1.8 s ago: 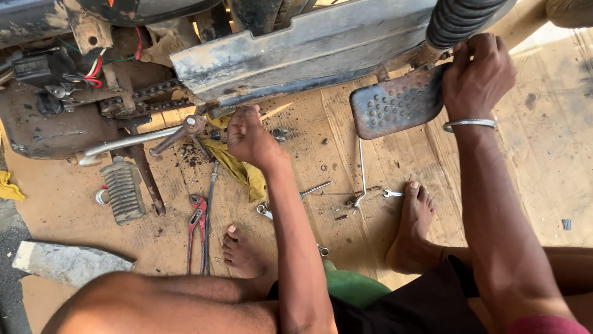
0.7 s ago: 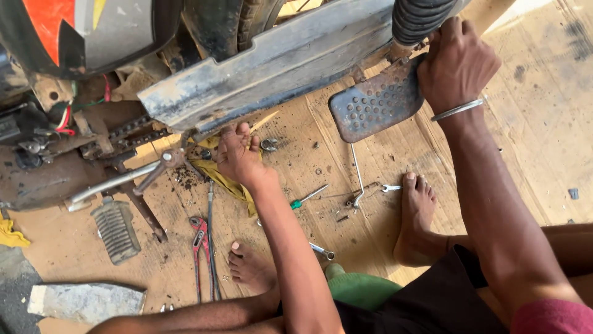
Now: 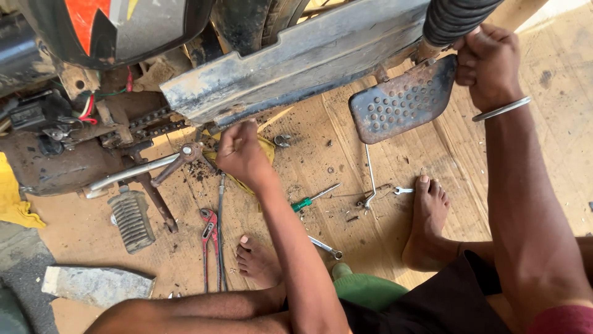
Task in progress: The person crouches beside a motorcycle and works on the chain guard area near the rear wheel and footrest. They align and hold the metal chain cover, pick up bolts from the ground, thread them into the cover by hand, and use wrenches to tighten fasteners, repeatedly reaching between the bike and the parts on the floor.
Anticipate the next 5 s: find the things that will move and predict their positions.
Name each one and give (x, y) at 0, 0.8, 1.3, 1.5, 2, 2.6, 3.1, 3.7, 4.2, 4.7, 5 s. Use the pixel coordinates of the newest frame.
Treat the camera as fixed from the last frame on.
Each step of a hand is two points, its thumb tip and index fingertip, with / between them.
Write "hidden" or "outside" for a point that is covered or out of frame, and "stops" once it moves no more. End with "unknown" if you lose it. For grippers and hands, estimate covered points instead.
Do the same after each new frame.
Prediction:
left hand: (248, 124)/(246, 125) (246, 123)/(241, 121) (248, 122)/(244, 122) (243, 124)/(241, 122) (237, 121)/(244, 124) (245, 122)/(242, 122) (237, 121)/(239, 121) (234, 122)/(239, 125) (235, 127)/(236, 131) (318, 138)/(323, 139) (395, 189)/(392, 188)
right hand: (472, 31)/(463, 50) (471, 33)/(462, 45) (458, 33)/(463, 44) (449, 41)/(460, 50) (460, 31)/(449, 47) (450, 43)/(453, 49) (458, 31)/(447, 46) (449, 45)/(451, 52) (450, 37)/(442, 47) (440, 44)/(449, 44) (448, 37)/(447, 39)

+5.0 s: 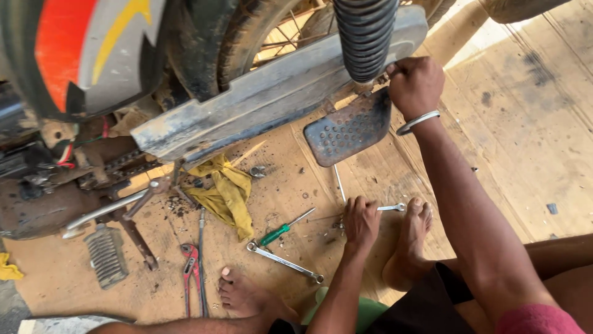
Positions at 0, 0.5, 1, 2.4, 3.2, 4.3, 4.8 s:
small silver open-end wrench: (390, 208) (388, 211) (386, 211) hidden (401, 66) (396, 67) (409, 47)
left hand: (377, 204)/(374, 203) (374, 215)/(371, 213) (374, 217)/(368, 212) (368, 158)/(365, 164) (361, 157)/(360, 163) (358, 155)/(358, 159) (357, 153)/(358, 159)
right hand: (396, 65)/(396, 66) (391, 66)/(386, 77) (385, 70)/(379, 92) (408, 63)/(413, 64) (404, 63)/(404, 63) (399, 65)/(408, 57) (399, 64)/(414, 60)

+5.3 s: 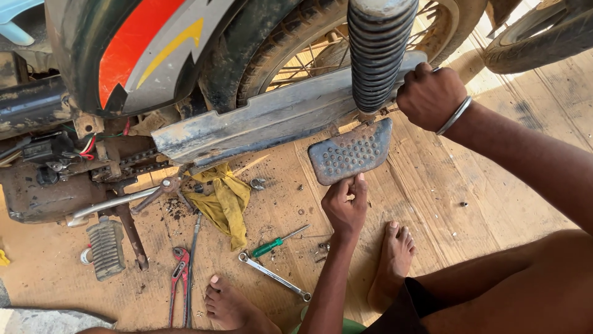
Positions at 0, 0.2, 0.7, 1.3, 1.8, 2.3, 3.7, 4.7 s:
small silver open-end wrench: (419, 83) (418, 87) (404, 100) (413, 86) (417, 84) (414, 81) (408, 95) (422, 84)
left hand: (360, 176)/(359, 182) (360, 175)/(358, 182) (358, 174)/(359, 182) (358, 174)/(360, 181) (359, 174)/(361, 183) (361, 174)/(361, 181) (307, 178)/(337, 179) (318, 175)/(336, 183)
right hand: (407, 93)/(425, 95) (409, 93)/(422, 94) (396, 102)/(401, 100) (400, 98)/(407, 93) (403, 100)/(417, 96) (404, 94)/(415, 92) (401, 101)/(400, 98) (408, 97)/(410, 97)

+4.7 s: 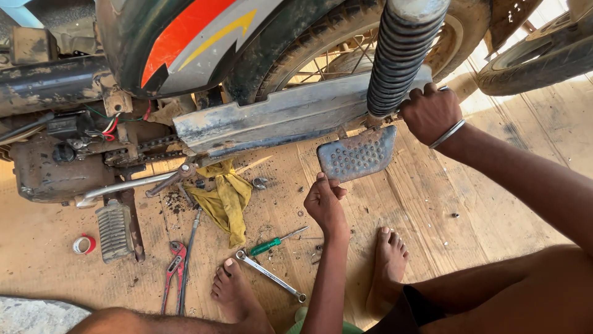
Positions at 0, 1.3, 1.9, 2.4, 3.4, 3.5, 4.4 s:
small silver open-end wrench: (423, 100) (412, 115) (412, 116) (432, 108) (428, 108) (429, 109) (407, 130)
right hand: (410, 112)/(412, 111) (416, 113)/(419, 117) (405, 119)/(402, 116) (406, 121)/(411, 116) (412, 117)/(411, 120) (413, 117)/(411, 119) (400, 134)/(398, 131)

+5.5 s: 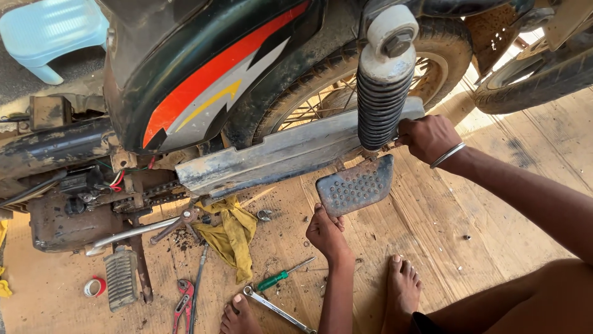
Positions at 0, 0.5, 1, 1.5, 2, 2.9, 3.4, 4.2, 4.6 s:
small silver open-end wrench: (402, 138) (411, 138) (411, 139) (379, 182) (343, 192) (251, 180) (253, 177) (228, 190) (235, 182)
left hand: (318, 206)/(330, 203) (319, 204)/(333, 215) (322, 203)/(335, 221) (356, 190)/(352, 185) (334, 193)/(331, 188) (240, 180)/(238, 181) (252, 259)/(260, 244) (315, 299)/(306, 288) (297, 313)/(290, 290)
right hand: (407, 138)/(402, 134) (397, 140)/(407, 140) (404, 142)/(407, 141) (387, 188)/(387, 180) (349, 193)/(347, 189) (250, 180)/(258, 179) (251, 179)/(252, 181) (240, 179)/(230, 189) (239, 179)/(234, 187)

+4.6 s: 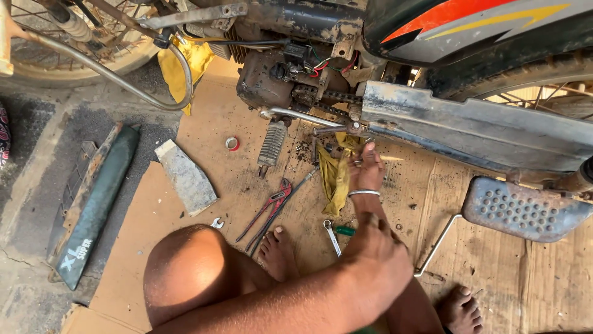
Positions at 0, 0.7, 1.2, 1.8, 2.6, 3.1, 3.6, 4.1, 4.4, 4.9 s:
small silver open-end wrench: (368, 142) hidden hidden hidden (369, 143) (382, 143) hidden hidden hidden hidden
left hand: (366, 282)/(371, 260) (349, 259)/(355, 236) (346, 260)/(353, 235) (349, 261)/(359, 237) (353, 251)/(357, 232) (347, 255)/(355, 228) (348, 255)/(357, 227) (345, 255)/(348, 229) stops
right hand: (373, 142)/(363, 146) (385, 146)/(396, 149) (384, 144)/(392, 151) (383, 143)/(385, 144) (385, 138)/(371, 141) (382, 144)/(382, 143) (394, 145)/(401, 147) (391, 145)/(396, 147) (389, 144)/(391, 149) (389, 141)/(388, 147)

